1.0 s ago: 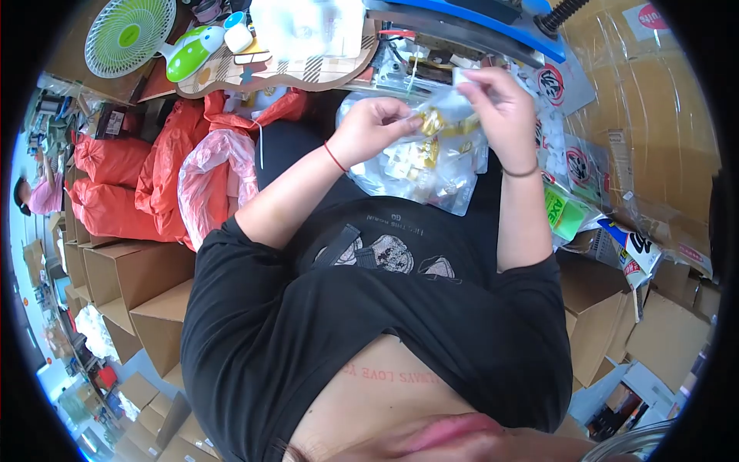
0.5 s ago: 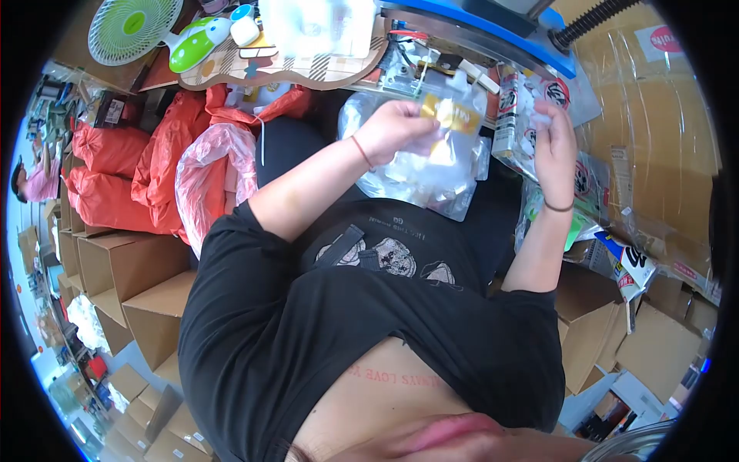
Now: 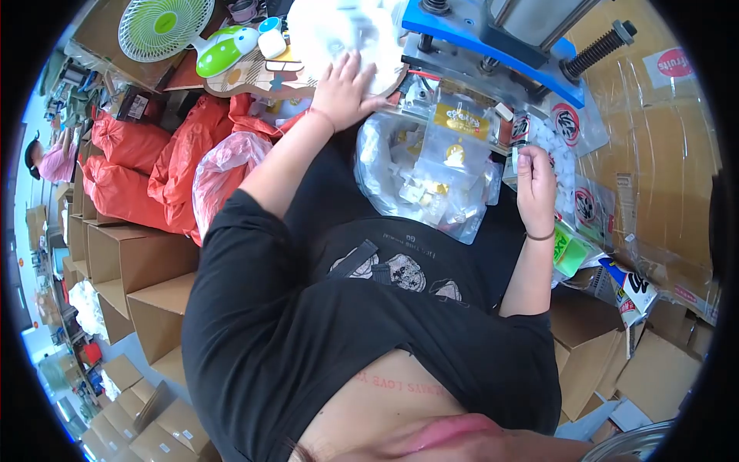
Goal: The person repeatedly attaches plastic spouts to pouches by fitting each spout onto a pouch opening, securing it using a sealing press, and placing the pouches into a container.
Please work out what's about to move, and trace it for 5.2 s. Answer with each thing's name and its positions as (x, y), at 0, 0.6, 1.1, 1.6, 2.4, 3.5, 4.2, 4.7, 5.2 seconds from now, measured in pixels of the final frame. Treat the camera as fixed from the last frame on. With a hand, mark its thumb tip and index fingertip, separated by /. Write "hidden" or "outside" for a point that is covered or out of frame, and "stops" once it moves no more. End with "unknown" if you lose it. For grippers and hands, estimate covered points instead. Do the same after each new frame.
clear pouch with gold label: (346, 40) (460, 163) (459, 146) (455, 139) hidden hidden hidden hidden hidden
clear pouch with gold label: hidden hidden hidden (358, 50) (476, 201) (459, 145) hidden hidden hidden
clear pouch with gold label: hidden hidden hidden hidden hidden (427, 138) (460, 133) (457, 140) hidden
clear pouch with gold label: hidden hidden hidden hidden hidden hidden hidden (379, 95) (458, 166)
white plastic spout: (523, 152) (481, 115) (470, 97) hidden hidden hidden hidden hidden hidden
white plastic spout: hidden hidden hidden (553, 173) (504, 156) hidden hidden hidden hidden
white plastic spout: hidden hidden hidden hidden hidden (479, 154) (469, 92) hidden hidden
white plastic spout: hidden hidden hidden hidden hidden hidden hidden (547, 149) (485, 125)
left hand: (380, 96)/(371, 59) (442, 160)/(439, 160) (453, 137)/(456, 141) (382, 113)/(380, 73) (466, 187)/(469, 194) (417, 138)/(406, 138) (457, 135)/(464, 133) (375, 110)/(383, 85) (452, 162)/(449, 167)
right hand: (522, 155)/(522, 152) (481, 126)/(485, 116) (522, 181)/(532, 171) (551, 180)/(550, 166) (501, 158)/(499, 141) (485, 148)/(487, 148) (534, 160)/(536, 142) (548, 151)/(552, 147) (491, 128)/(490, 121)

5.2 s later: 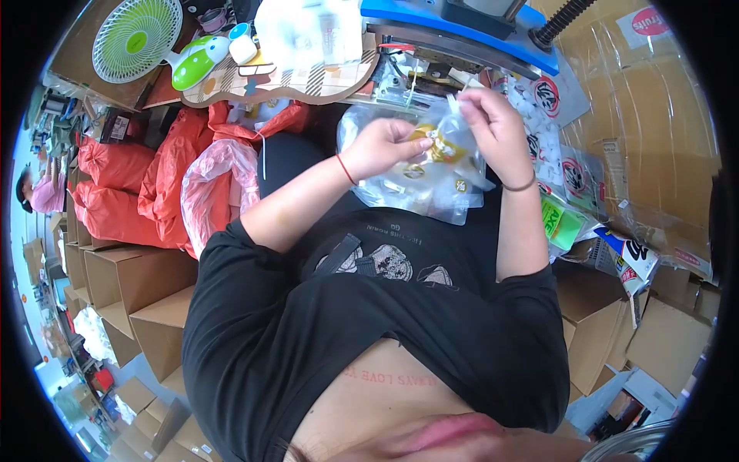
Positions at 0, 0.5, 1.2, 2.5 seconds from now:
clear pouch with gold label: (436, 148) (433, 117) (431, 122) hidden
clear pouch with gold label: hidden hidden (358, 81) (439, 131)
white plastic spout: hidden hidden (523, 136) (449, 86)
left hand: (429, 144)/(428, 149) (432, 115)/(436, 112) (351, 98)/(352, 93) (437, 138)/(442, 132)
right hand: (464, 105)/(463, 98) (506, 136)/(513, 131) (522, 140)/(520, 129) (502, 134)/(512, 119)

